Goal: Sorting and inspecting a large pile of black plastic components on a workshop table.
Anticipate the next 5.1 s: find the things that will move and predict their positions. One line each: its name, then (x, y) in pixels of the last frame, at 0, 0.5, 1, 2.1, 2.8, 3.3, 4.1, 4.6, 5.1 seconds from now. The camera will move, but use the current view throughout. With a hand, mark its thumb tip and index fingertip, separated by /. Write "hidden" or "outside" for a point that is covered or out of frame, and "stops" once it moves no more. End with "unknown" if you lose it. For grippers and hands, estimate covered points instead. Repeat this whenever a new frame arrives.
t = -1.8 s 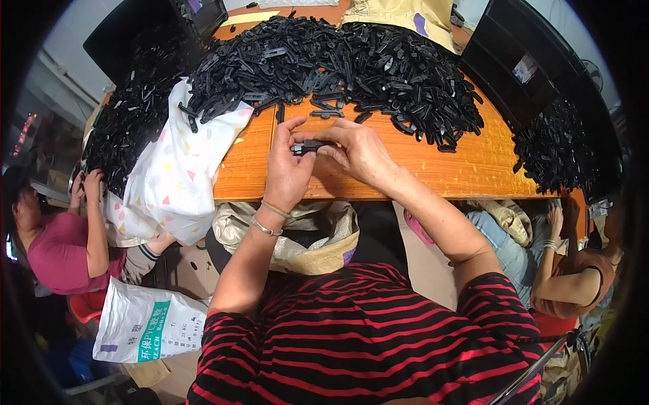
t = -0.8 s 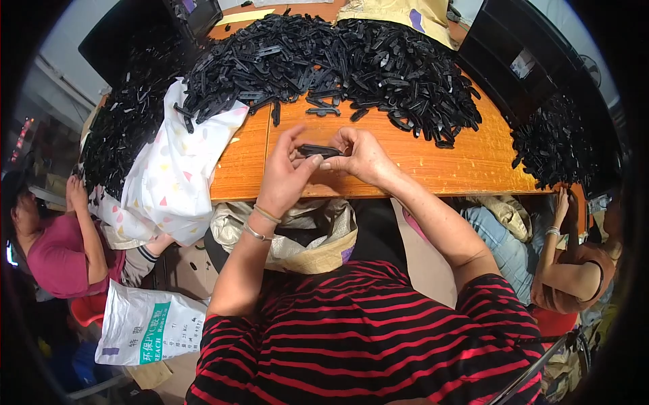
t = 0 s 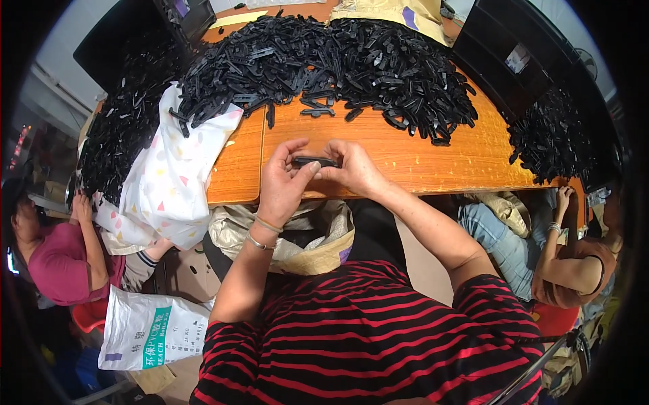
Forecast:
black plastic strip: (316, 112) (316, 112) (321, 117) (319, 142) (306, 175) hidden hidden hidden hidden
curved black plastic piece: (354, 114) (350, 106) (372, 117) (330, 139) (313, 175) hidden hidden hidden hidden
black plastic strip: hidden hidden hidden hidden hidden hidden (307, 148) (283, 144) (265, 150)
left hand: (315, 165)/(308, 145) (312, 141)/(311, 126) (315, 124)/(314, 114) (325, 145)/(323, 134) (314, 175)/(314, 170) (327, 106)/(327, 88) (303, 151)/(309, 138) (288, 149)/(289, 134) (260, 148)/(255, 135)
right hand: (314, 173)/(326, 162) (350, 121)/(347, 115) (366, 127)/(369, 117) (334, 146)/(336, 134) (321, 194)/(328, 185) (344, 99)/(342, 78) (341, 121)/(331, 104) (321, 135)/(319, 127) (308, 147)/(303, 137)

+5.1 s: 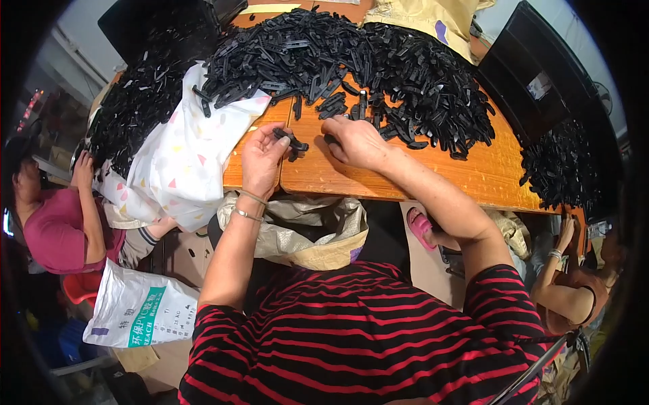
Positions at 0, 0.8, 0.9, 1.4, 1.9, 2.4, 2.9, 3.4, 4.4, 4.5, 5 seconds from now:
black plastic strip: (289, 140) (318, 154) (318, 154) (317, 156) (319, 156) (310, 175) hidden hidden hidden hidden hidden
curved black plastic piece: (331, 139) (331, 162) (331, 162) (336, 151) (326, 156) (316, 177) hidden hidden hidden hidden hidden
black plastic strip: hidden (294, 138) (294, 138) (294, 138) (294, 138) (294, 138) (294, 138) (287, 150) (307, 154) (308, 153) (314, 157)
curved black plastic piece: hidden (342, 129) (342, 129) (342, 129) (342, 129) (342, 129) (342, 129) (334, 129) (319, 152) stops
left hand: (285, 136)/(281, 123) (314, 150)/(313, 138) (314, 150)/(312, 137) (318, 158)/(318, 145) (323, 164)/(320, 148) (315, 178)/(312, 167) (310, 199)/(311, 190) (281, 145)/(288, 139) (312, 156)/(314, 142) (312, 156)/(315, 143) (317, 159)/(317, 140)
right hand: (332, 143)/(328, 132) (338, 155)/(338, 148) (338, 158)/(337, 149) (339, 159)/(339, 145) (332, 166)/(332, 151) (316, 188)/(324, 173) (328, 192)/(331, 177) (338, 134)/(340, 124) (325, 156)/(318, 141) (325, 156)/(318, 141) (324, 164)/(324, 144)

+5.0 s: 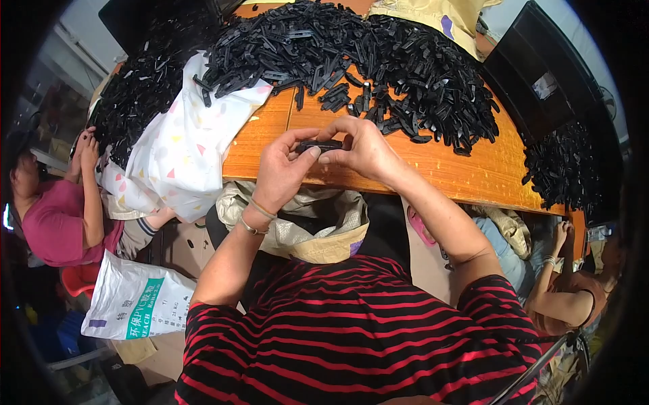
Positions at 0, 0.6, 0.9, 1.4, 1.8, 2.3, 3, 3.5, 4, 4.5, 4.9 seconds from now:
black plastic strip: hidden hidden hidden (335, 99) (320, 111) (313, 125) (324, 135) (322, 137) (316, 207) hidden hidden
curved black plastic piece: hidden hidden hidden hidden (341, 134) (335, 106) (335, 134) (327, 134) (319, 207) hidden hidden
black plastic strip: hidden hidden hidden hidden hidden hidden hidden hidden hidden (301, 91) (316, 105)
curved black plastic piece: hidden hidden hidden hidden hidden hidden hidden hidden hidden (345, 115) (348, 130)
left hand: (319, 151)/(319, 131) (321, 161)/(320, 144) (319, 187)/(321, 176) (330, 106)/(332, 96) (314, 118)/(312, 109) (314, 129)/(313, 119) (326, 138)/(327, 121) (325, 143)/(322, 118) (306, 206)/(312, 198) (301, 98)/(292, 95) (311, 110)/(306, 104)
right hand: (326, 156)/(326, 135) (321, 169)/(331, 151) (343, 145)/(349, 135) (349, 115)/(353, 107) (348, 136)/(347, 124) (331, 120)/(329, 101) (333, 141)/(335, 126) (327, 148)/(333, 131) (320, 222)/(323, 200) (354, 109)/(354, 108) (349, 138)/(356, 124)

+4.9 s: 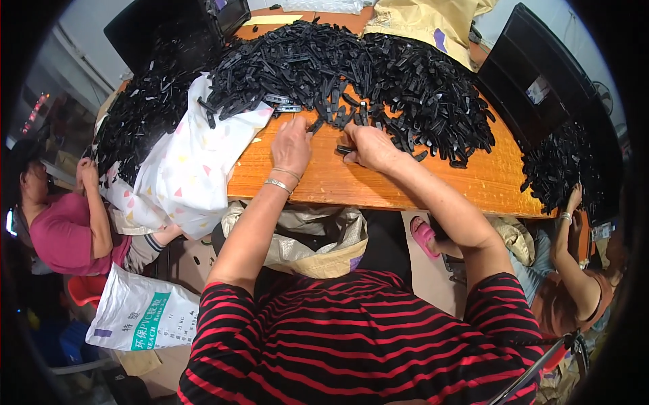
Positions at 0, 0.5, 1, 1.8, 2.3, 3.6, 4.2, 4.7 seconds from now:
black plastic strip: (314, 127) (318, 139) (311, 146) (314, 157) (316, 160) (321, 171) stops
curved black plastic piece: (346, 150) (333, 127) (323, 140) (320, 157) (320, 158) (321, 162) (324, 162) (324, 167)
left hand: (310, 132)/(305, 126) (306, 142)/(304, 137) (314, 148)/(305, 133) (318, 160)/(306, 131) (316, 165)/(309, 139) (309, 160)/(310, 159) stops
right hand: (347, 157)/(353, 144) (335, 135)/(339, 125) (327, 149)/(327, 138) (315, 170)/(326, 157) (316, 172)/(331, 160) (324, 160)/(330, 163) (327, 156)/(328, 165) (326, 162)/(326, 171)

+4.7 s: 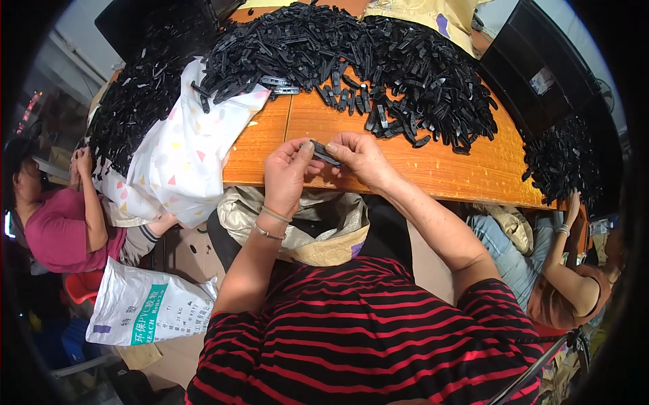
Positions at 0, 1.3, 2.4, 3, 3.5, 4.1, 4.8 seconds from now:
black plastic strip: hidden hidden hidden (320, 108) (324, 117) (315, 120) (314, 127)
curved black plastic piece: hidden hidden hidden (360, 122) (351, 136) (330, 119) (325, 126)
left hand: (309, 143)/(314, 141) (313, 159)/(308, 137) (304, 191)/(306, 185) (314, 105)/(319, 102) (318, 124)/(313, 116) (318, 126)/(317, 113) (315, 133)/(316, 121)
right hand: (327, 144)/(327, 154) (316, 166)/(326, 154) (365, 145)/(369, 138) (366, 131)/(367, 125) (365, 137)/(363, 129) (332, 125)/(334, 118) (330, 132)/(332, 118)

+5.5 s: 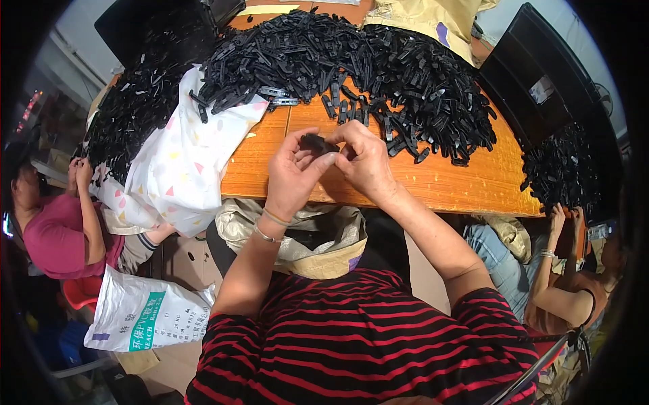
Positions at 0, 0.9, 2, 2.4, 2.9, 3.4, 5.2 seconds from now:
black plastic strip: hidden (328, 107) (311, 127) (310, 130) (309, 140) (309, 143) (314, 150)
curved black plastic piece: hidden hidden (347, 135) (347, 139) (322, 133) (324, 144) (322, 149)
left hand: (326, 153)/(320, 133) (304, 203)/(303, 196) (305, 132)/(305, 121) (300, 134)/(297, 127) (315, 143)/(313, 133) (317, 148)/(315, 134) (318, 155)/(320, 138)
right hand: (331, 151)/(333, 138) (334, 184)/(339, 174) (346, 133)/(345, 122) (354, 140)/(345, 133) (327, 138)/(334, 124) (328, 147)/(329, 134) (324, 158)/(326, 144)

